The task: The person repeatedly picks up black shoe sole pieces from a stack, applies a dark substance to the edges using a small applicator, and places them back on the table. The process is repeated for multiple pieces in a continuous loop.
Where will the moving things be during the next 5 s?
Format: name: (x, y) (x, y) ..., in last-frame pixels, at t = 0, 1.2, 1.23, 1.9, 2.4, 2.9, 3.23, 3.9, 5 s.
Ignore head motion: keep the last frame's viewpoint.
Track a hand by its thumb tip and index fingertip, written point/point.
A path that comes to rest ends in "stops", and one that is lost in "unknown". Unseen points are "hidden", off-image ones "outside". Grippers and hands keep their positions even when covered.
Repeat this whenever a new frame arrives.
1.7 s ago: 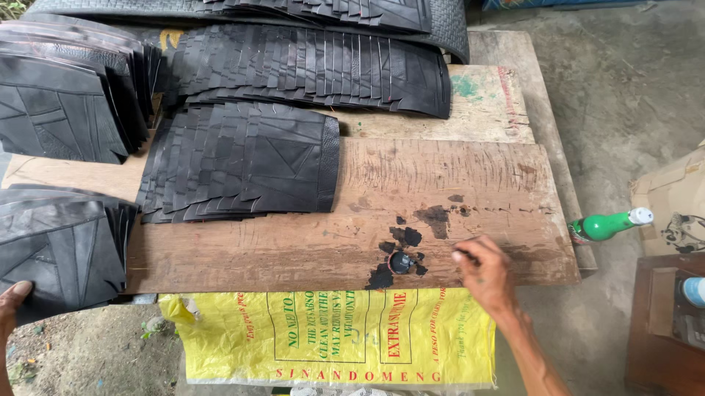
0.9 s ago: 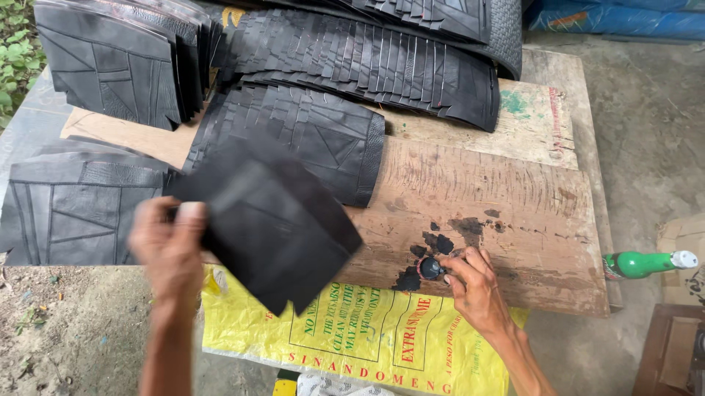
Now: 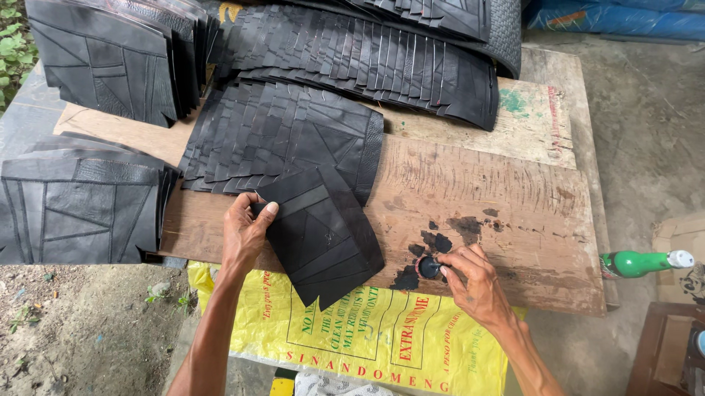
black patchwork leather piece: (321, 234) (320, 235) (320, 235) (311, 230) (310, 229) (318, 230) (318, 229) (319, 230) (362, 210)
left hand: (275, 204)/(269, 203) (283, 229)/(265, 202) (284, 229)/(269, 206) (279, 213)/(274, 205) (298, 234)/(292, 221) (305, 244)/(301, 230) (305, 251)/(304, 219) (304, 248)/(304, 224) (352, 234)/(349, 212)

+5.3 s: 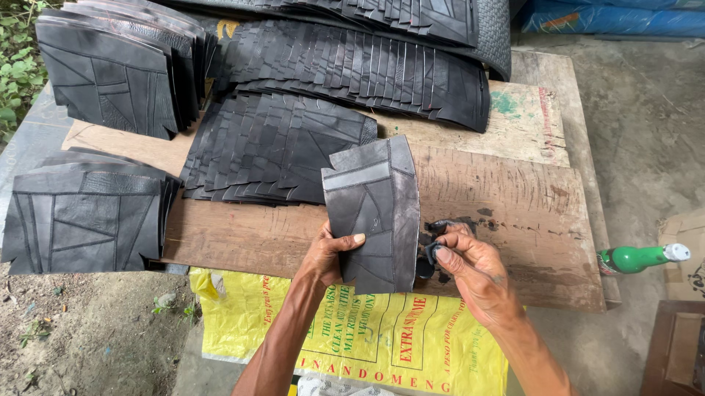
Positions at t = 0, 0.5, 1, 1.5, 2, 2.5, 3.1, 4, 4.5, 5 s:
black patchwork leather piece: (373, 216) (376, 216) (373, 213) (375, 221) (379, 231) (381, 242) (383, 260) (382, 281) (381, 270) (380, 240)
small dye-stained applicator: (434, 253) (428, 254) (420, 279) (428, 263) (424, 267) (432, 252) (441, 235) (451, 224) (440, 238) (425, 262)
left hand: (362, 239)/(360, 216) (366, 240)/(363, 216) (364, 237)/(362, 215) (364, 245)/(362, 220) (365, 249)/(365, 224) (364, 258)/(366, 233) (363, 270)/(368, 242) (359, 288)/(372, 259) (360, 279)/(367, 250) (365, 258)/(367, 230)
right hand: (441, 257)/(435, 254) (436, 259)/(431, 253) (425, 279)/(422, 275) (438, 267)/(432, 265) (429, 266)/(428, 266) (435, 255)/(433, 260) (449, 237)/(445, 239) (459, 228)/(454, 222) (449, 244)/(444, 240) (433, 263)/(427, 261)

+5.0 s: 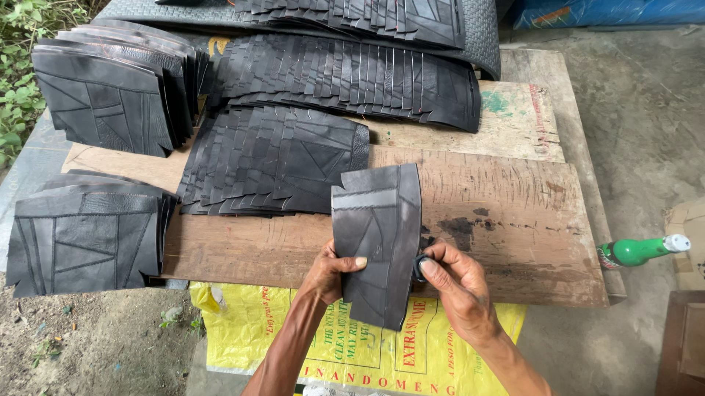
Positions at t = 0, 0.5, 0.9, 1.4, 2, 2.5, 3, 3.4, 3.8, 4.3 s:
black patchwork leather piece: (377, 244) (365, 225) (324, 155) (336, 159) (321, 163) stops
black patchwork leather piece: (85, 243) (85, 243) (85, 243) (85, 243) (85, 243) (85, 243) (74, 234) (81, 234) (75, 232) (79, 226)
small dye-stained applicator: (421, 265) (410, 297) (435, 270) (433, 272) (422, 268) (425, 273) (433, 260) stops
left hand: (363, 263)/(364, 236) (353, 246)/(349, 224) (312, 166)/(297, 133) (319, 167)/(302, 143) (291, 165)/(264, 132) (125, 235)/(68, 232) (98, 241)/outside (80, 248)/outside (99, 242)/outside (110, 224)/(8, 249)
right hand: (428, 266)/(422, 264) (414, 302)/(415, 302) (442, 275)/(446, 268) (438, 277)/(446, 270) (425, 271)/(422, 264) (428, 279)/(425, 269) (439, 263)/(437, 255) (437, 267)/(435, 255) (433, 264)/(434, 253) (433, 262)/(435, 252)

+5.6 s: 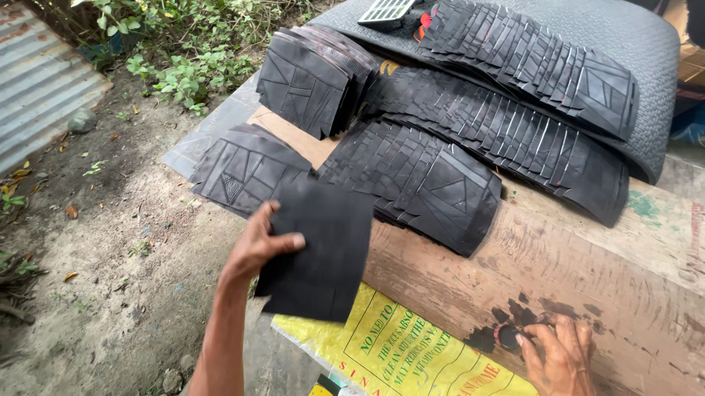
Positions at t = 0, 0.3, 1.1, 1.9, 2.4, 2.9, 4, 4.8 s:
black patchwork leather piece: (317, 251) (327, 296) (424, 278) (477, 273) (475, 267) (474, 265) (486, 316) (481, 335)
small dye-stained applicator: (519, 334) (520, 337) (551, 329) (512, 334) (500, 346) (504, 360) (547, 311) (571, 302)
left hand: (303, 241)/(291, 208) (316, 289)/(315, 272) (404, 277)/(411, 247) (457, 277)/(467, 252) (458, 274)/(467, 251) (456, 272)/(467, 249) (458, 304)/(478, 275) (453, 320)/(478, 294)
right hand: (520, 338)/(529, 330) (518, 341)/(527, 332) (558, 338)/(554, 323) (520, 337)/(511, 331) (508, 351)/(504, 346) (512, 370)/(508, 363) (551, 314)/(547, 311) (579, 309)/(572, 296)

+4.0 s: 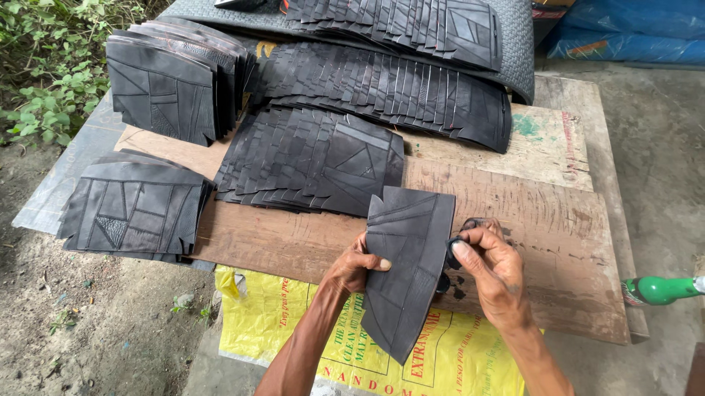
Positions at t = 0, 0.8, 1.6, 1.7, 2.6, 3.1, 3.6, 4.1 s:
black patchwork leather piece: (408, 270) (408, 289) (408, 276) (410, 276) (410, 276) (389, 212) (383, 168) (381, 171)
small dye-stained applicator: (454, 249) (471, 234) (449, 269) (455, 261) (458, 252) (504, 234) (462, 284) (450, 284)
left hand: (384, 266)/(397, 232) (383, 282)/(402, 251) (385, 270)/(400, 237) (384, 270)/(400, 238) (387, 271)/(401, 238) (362, 217)/(359, 178) (371, 162)/(358, 136) (364, 162)/(346, 143)
right hand: (457, 250)/(454, 248) (477, 238)/(471, 228) (456, 268)/(449, 270) (459, 265)/(452, 266) (460, 253)/(456, 249) (507, 239)/(505, 234) (469, 288)/(475, 280) (456, 288)/(451, 280)

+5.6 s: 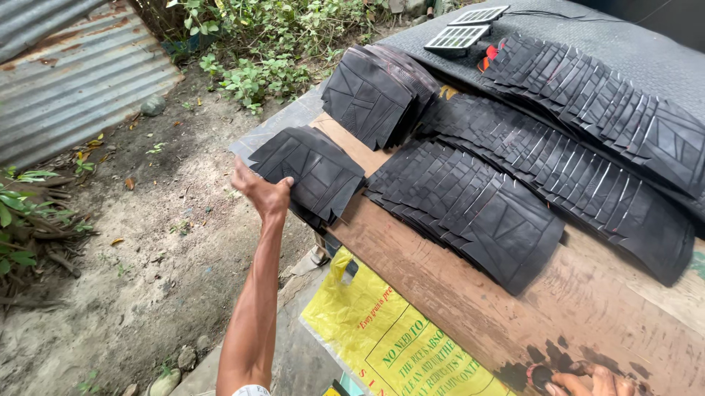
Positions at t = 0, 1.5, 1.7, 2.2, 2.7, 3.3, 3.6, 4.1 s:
black patchwork leather piece: (300, 174) (483, 272) (523, 301) (530, 305) (527, 294) (531, 316) (536, 336) (533, 339)
small dye-stained applicator: (548, 383) (571, 356) (577, 353) (563, 372) (553, 384) (575, 368) (599, 356) (591, 358)
left hand: (288, 179)/(236, 160) (461, 279)/(469, 256) (503, 307)/(518, 284) (513, 311)/(526, 290) (507, 304)/(518, 280) (510, 321)/(526, 299) (514, 331)/(534, 309) (511, 334)/(531, 312)
right hand: (550, 378)/(562, 373) (578, 364)/(572, 354) (586, 360)/(577, 354) (574, 377)/(563, 374) (557, 390)/(556, 387) (586, 376)/(579, 374) (604, 362)/(596, 358) (597, 363)/(588, 361)

